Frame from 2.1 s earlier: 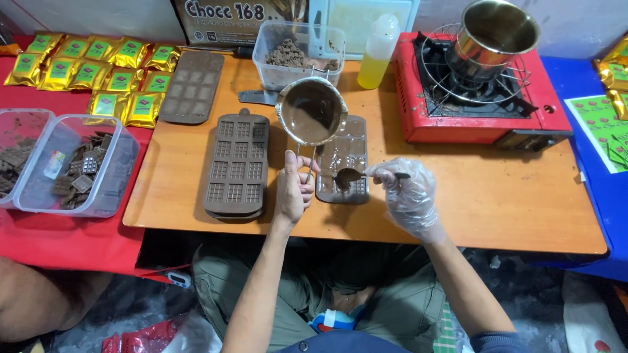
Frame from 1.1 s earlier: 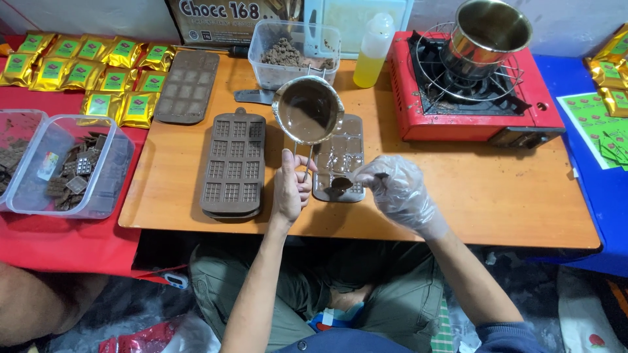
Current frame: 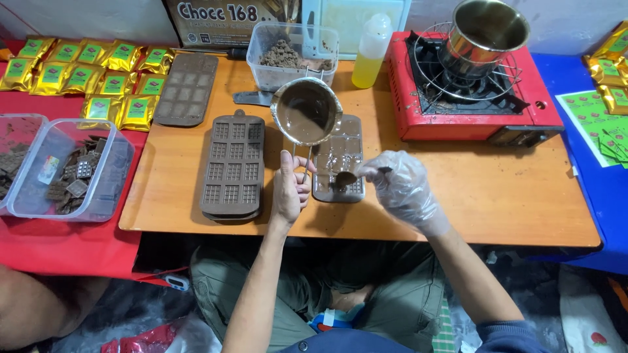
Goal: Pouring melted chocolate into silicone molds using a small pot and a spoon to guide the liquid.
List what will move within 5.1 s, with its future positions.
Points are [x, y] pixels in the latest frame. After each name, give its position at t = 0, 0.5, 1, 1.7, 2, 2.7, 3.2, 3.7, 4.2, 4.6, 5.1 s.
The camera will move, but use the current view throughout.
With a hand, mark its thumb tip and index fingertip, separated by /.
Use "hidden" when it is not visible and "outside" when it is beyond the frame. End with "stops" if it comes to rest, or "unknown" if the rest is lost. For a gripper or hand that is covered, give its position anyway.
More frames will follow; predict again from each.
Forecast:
small metal pot of melted chocolate: [307, 111] [307, 112] [307, 112] [308, 112] [307, 112] [308, 112] [309, 112] [321, 115] stops
chocolate-coated metal spoon: [361, 176] [356, 175] [360, 181] [366, 174] [365, 177] [358, 171] [383, 151] [349, 130] [354, 128] [351, 129] [363, 145]
right hand: [358, 169]/[363, 174] [354, 170]/[359, 178] [360, 175]/[363, 184] [365, 169]/[368, 176] [365, 171]/[368, 180] [356, 168]/[360, 174] [401, 133]/[385, 149] [356, 112]/[348, 125] [376, 103]/[362, 117] [375, 105]/[360, 119] [397, 115]/[389, 129]

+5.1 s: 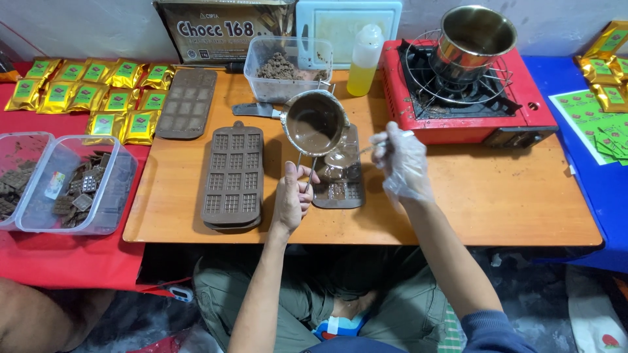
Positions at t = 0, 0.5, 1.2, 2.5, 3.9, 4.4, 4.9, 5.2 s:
chocolate-coated metal spoon: [360, 152] [383, 175] [378, 180] [364, 174] [376, 170] [375, 180] [373, 176] [375, 172]
right hand: [392, 121]/[385, 135] [396, 156]/[386, 172] [382, 169]/[382, 179] [359, 162]/[370, 168] [378, 152]/[375, 163] [370, 163]/[374, 173] [367, 161]/[373, 172] [373, 156]/[374, 165]

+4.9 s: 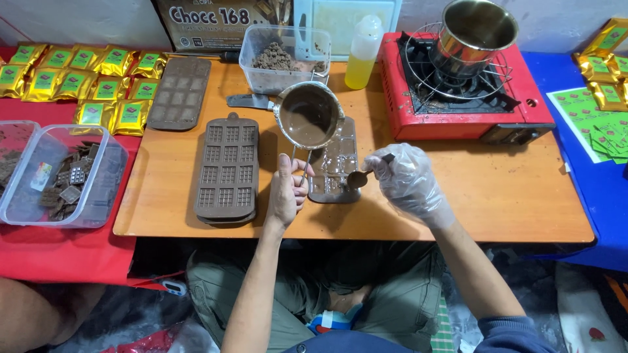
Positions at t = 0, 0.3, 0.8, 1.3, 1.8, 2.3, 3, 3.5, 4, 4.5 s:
chocolate-coated metal spoon: [370, 172] [372, 167] [384, 151] [357, 115] [348, 125] [345, 131] [367, 168] stops
right hand: [364, 156]/[370, 167] [371, 151]/[371, 161] [408, 119]/[386, 138] [374, 94]/[361, 105] [364, 99]/[350, 111] [369, 103]/[362, 118] [386, 141]/[375, 156] [383, 146]/[371, 157] [380, 146]/[368, 160] [382, 150]/[370, 162]

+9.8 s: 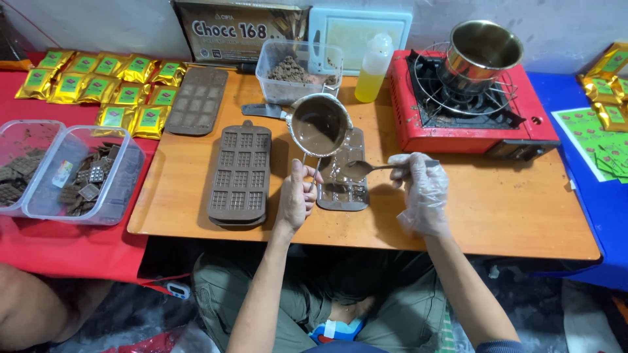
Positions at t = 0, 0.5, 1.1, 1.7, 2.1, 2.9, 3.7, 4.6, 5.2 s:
chocolate-coated metal spoon: [385, 167] [357, 132] [356, 139] [373, 159] [391, 185] stops
right hand: [409, 154]/[393, 158] [377, 117]/[362, 122] [374, 117]/[359, 127] [404, 134]/[394, 146] [421, 169]/[406, 181] [409, 175]/[397, 181] stops

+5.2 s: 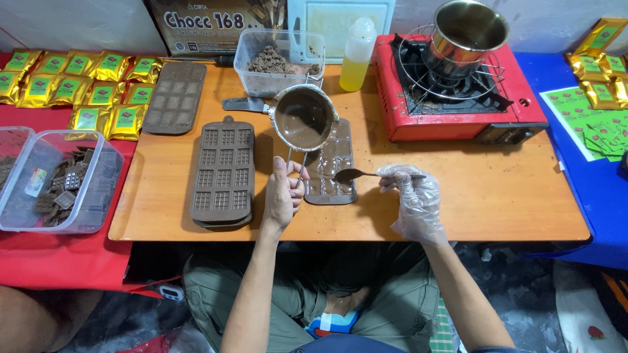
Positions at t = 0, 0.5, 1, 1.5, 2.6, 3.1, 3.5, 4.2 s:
chocolate-coated metal spoon: [375, 175] [377, 178] [379, 182] [379, 185] [380, 184] [380, 180] [379, 177] [390, 164]
right hand: [394, 166]/[382, 171] [400, 169]/[386, 175] [403, 171]/[388, 181] [402, 172]/[387, 185] [400, 174]/[386, 184] [400, 171]/[386, 180] [399, 168]/[386, 175] [420, 154]/[407, 156]

